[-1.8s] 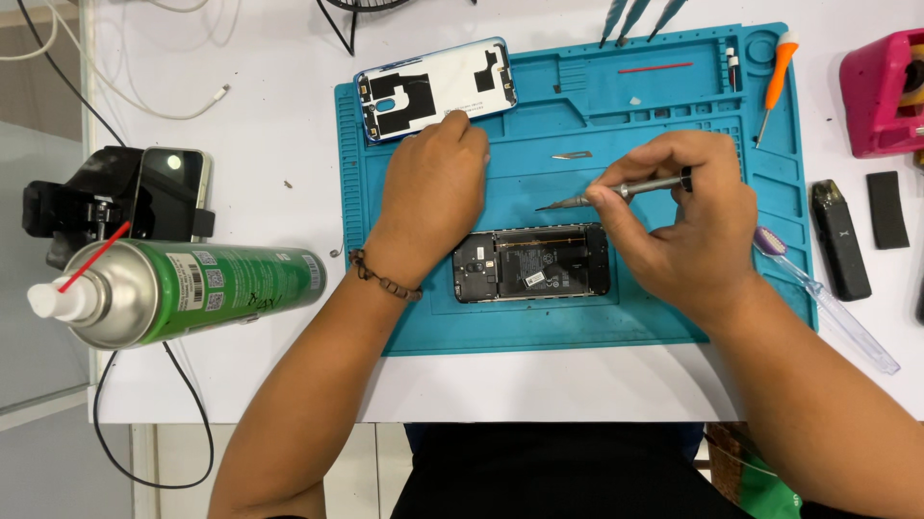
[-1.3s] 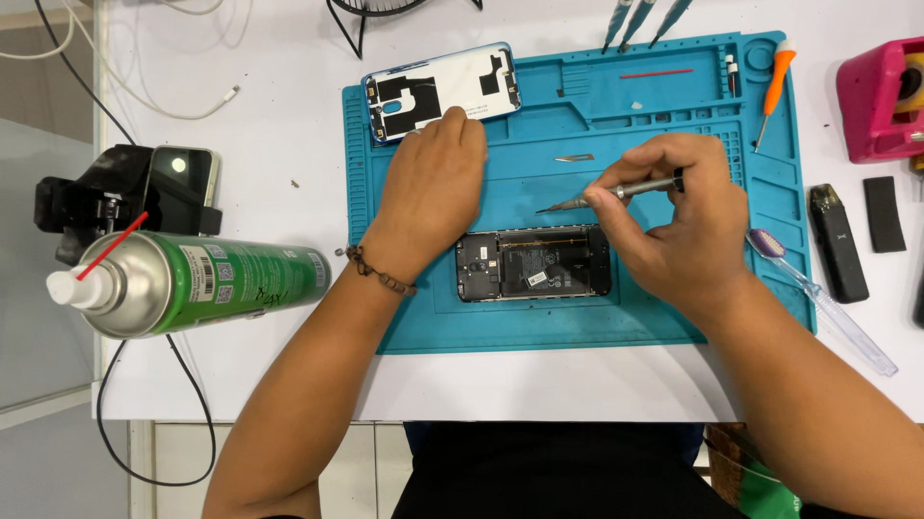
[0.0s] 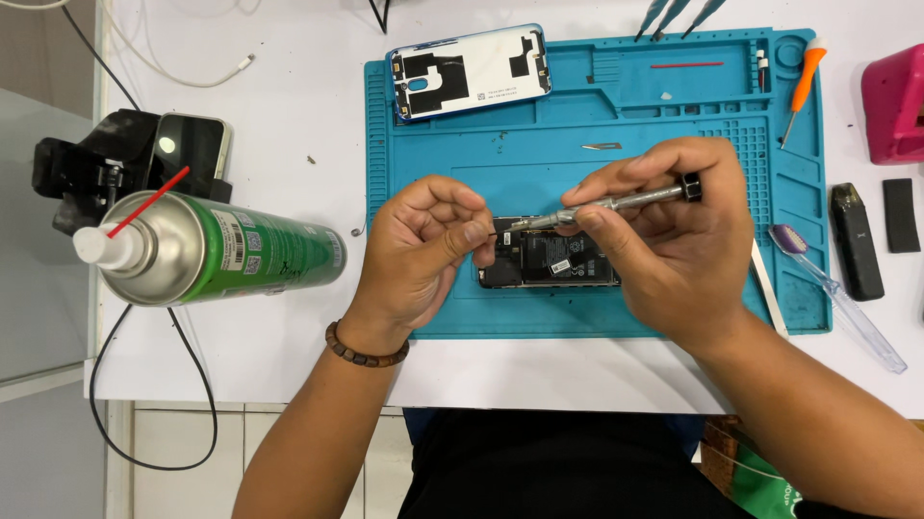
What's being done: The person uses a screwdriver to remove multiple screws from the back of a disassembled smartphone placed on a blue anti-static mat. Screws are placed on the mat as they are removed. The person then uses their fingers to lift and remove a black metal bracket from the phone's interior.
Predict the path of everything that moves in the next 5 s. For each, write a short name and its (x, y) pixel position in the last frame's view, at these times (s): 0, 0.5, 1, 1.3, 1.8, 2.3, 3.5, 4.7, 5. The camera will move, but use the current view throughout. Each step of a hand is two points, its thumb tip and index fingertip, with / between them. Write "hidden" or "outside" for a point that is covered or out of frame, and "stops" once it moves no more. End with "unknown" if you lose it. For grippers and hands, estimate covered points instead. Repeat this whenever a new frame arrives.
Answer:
silver precision screwdriver: (603, 206) (528, 202) (494, 190) (489, 197) (488, 201) (493, 196) (495, 189) (577, 168) (659, 171)
left hand: (485, 225)/(480, 208) (481, 244)/(477, 200) (482, 252)/(476, 193) (480, 250)/(474, 193) (472, 242)/(471, 236) (469, 235)/(473, 232) (466, 237)/(477, 221) (465, 224)/(470, 211) (484, 159)/(489, 145)
right hand: (586, 209)/(638, 176) (511, 228)/(522, 194) (491, 213)/(483, 183) (481, 210)/(486, 192) (496, 205)/(489, 196) (481, 196)/(496, 185) (468, 203)/(500, 173) (544, 178)/(563, 162) (637, 162)/(694, 140)

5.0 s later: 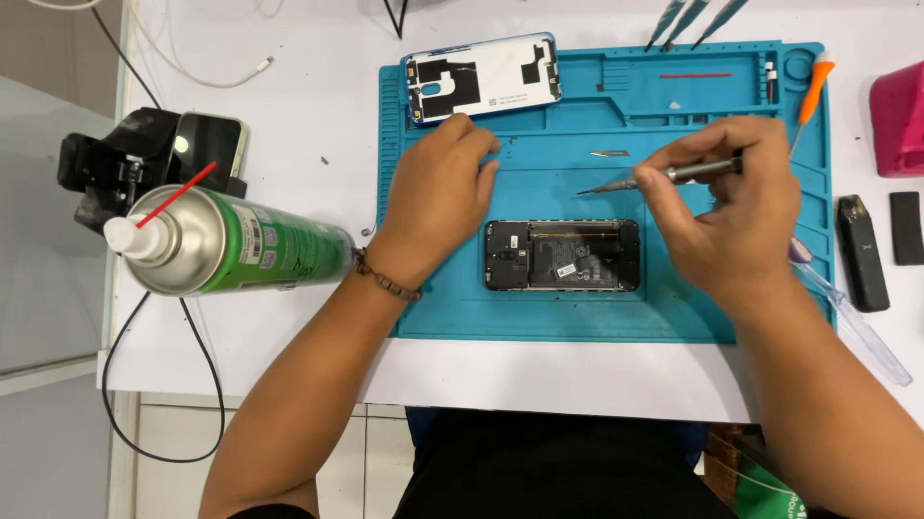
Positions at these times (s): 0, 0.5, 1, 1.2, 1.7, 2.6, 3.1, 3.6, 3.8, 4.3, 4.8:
silver precision screwdriver: (664, 176) (646, 185) (641, 193) (611, 225) (593, 235) (541, 258) (516, 263) (494, 277) (484, 274) stops
left hand: (493, 162)/(498, 148) (499, 141)/(495, 155) (467, 225)/(448, 223) (478, 254)/(458, 238) (483, 272)/(454, 243) (480, 314)/(478, 296) (486, 312)/(487, 288) (484, 313)/(483, 301) (484, 312)/(486, 289) (480, 306)/(484, 290) (478, 308)/(482, 302)
right hand: (643, 167)/(699, 147) (622, 188)/(665, 152) (618, 190)/(674, 162) (593, 228)/(642, 193) (576, 239)/(624, 205) (517, 271)/(534, 237) (494, 273)/(503, 247) (472, 288)/(495, 268) (482, 277)/(484, 261) (473, 274)/(496, 282) (460, 297)/(503, 277)

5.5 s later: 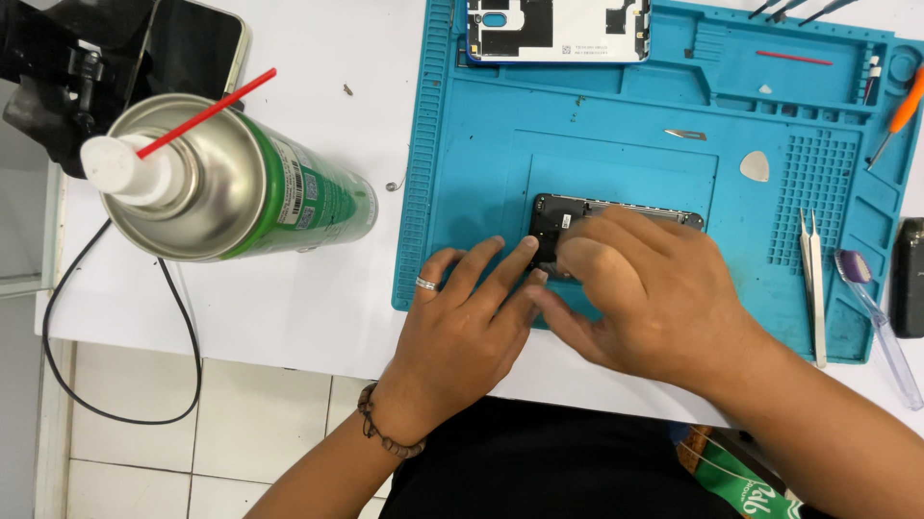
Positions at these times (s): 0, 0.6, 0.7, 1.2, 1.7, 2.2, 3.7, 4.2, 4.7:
silver precision screwdriver: (557, 270) (617, 258) (626, 257) (803, 191) (791, 194) (756, 220) (649, 263) (622, 275) (624, 273)
left hand: (530, 295)/(539, 279) (511, 250)/(520, 239) (529, 199)/(530, 188) (574, 113)/(557, 138) (586, 167)/(577, 173) (591, 229)/(582, 176) (569, 261)/(578, 221) (573, 261)/(578, 221) (571, 264)/(563, 254)
right hand: (528, 280)/(574, 262) (563, 282)/(590, 282) (593, 262)/(608, 250) (774, 170)/(873, 166) (760, 177)/(865, 164) (736, 219)/(815, 192) (620, 261)/(657, 241) (599, 284)/(642, 271) (605, 283)/(633, 259)

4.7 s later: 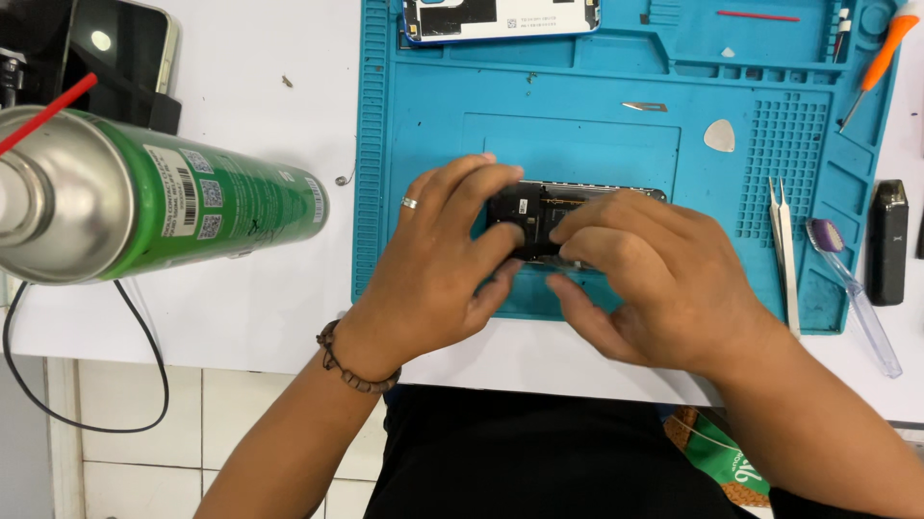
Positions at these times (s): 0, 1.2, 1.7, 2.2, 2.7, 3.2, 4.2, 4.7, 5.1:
silver precision screwdriver: (566, 262) (575, 260) (568, 273) (685, 221) (697, 196) (694, 206) (607, 174) (596, 176) (593, 171)
left hand: (520, 254)/(510, 244) (522, 250)/(514, 269) (504, 131)/(508, 124) (521, 88)/(505, 113) (529, 190)/(514, 164) (531, 200)/(523, 150) (543, 225)/(562, 165) (542, 222)/(561, 169) (511, 214)/(529, 208)
right hand: (549, 273)/(572, 248) (543, 257)/(591, 256) (552, 271)/(578, 272) (643, 206)/(712, 187) (676, 180)/(763, 173) (677, 204)/(756, 191) (582, 188)/(615, 163) (556, 183)/(613, 164) (548, 171)/(610, 159)

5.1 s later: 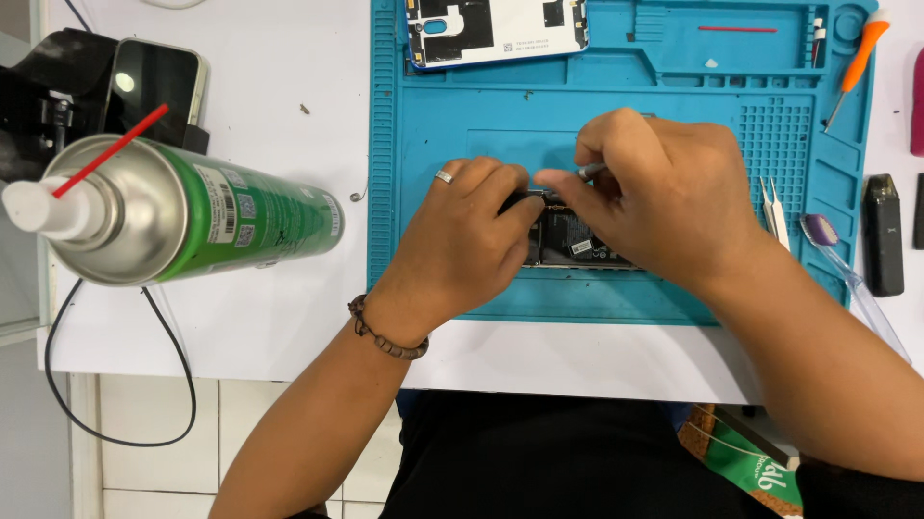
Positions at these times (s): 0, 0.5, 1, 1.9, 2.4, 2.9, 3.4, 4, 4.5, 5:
silver precision screwdriver: (586, 172) (583, 170) (591, 170) (585, 173) (674, 162) (677, 156) (696, 166) (701, 170) (609, 208) (578, 213)
left hand: (513, 217)/(529, 210) (516, 212)/(537, 198) (512, 210)/(530, 202) (529, 209)/(534, 211) (531, 99)/(516, 107) (523, 87)/(510, 105) (534, 171)/(531, 148) (547, 202)/(523, 168) (539, 253)/(545, 215) (527, 262)/(529, 225)
right hand: (545, 174)/(602, 160) (562, 178)/(578, 150) (543, 164)/(598, 156) (560, 178)/(589, 158) (641, 155)/(701, 131) (643, 153)/(691, 130) (658, 156)/(740, 130) (665, 163)/(758, 137) (575, 229)/(596, 194) (552, 229)/(571, 202)

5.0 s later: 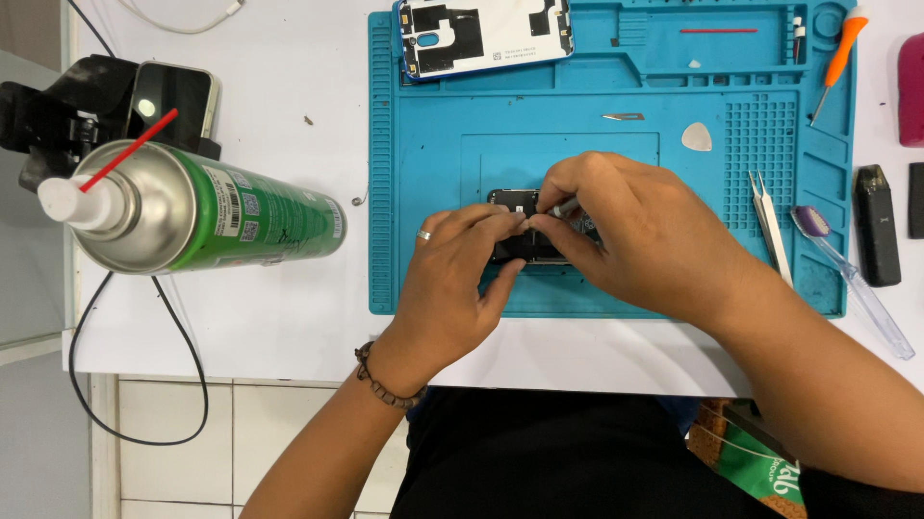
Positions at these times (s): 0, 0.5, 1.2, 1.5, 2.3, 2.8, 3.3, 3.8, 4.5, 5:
silver precision screwdriver: (563, 209) (546, 223) (553, 223) (550, 223) (556, 218) (589, 181) (559, 207) (527, 177) (506, 192) (513, 190)
left hand: (518, 259)/(520, 223) (502, 225)/(505, 192) (508, 100)/(507, 111) (505, 96)/(499, 110) (476, 209)/(463, 191) (472, 212)/(461, 191) (470, 207)/(456, 187) (478, 224)/(490, 184) (475, 220)/(484, 188) (463, 225)/(479, 214)
right hand: (539, 226)/(555, 198) (545, 227)/(553, 205) (529, 235)/(557, 204) (519, 240)/(561, 204) (535, 229)/(554, 205) (566, 191)/(627, 154) (543, 222)/(590, 217) (509, 198)/(522, 172) (487, 198)/(514, 185) (478, 187)/(524, 184)

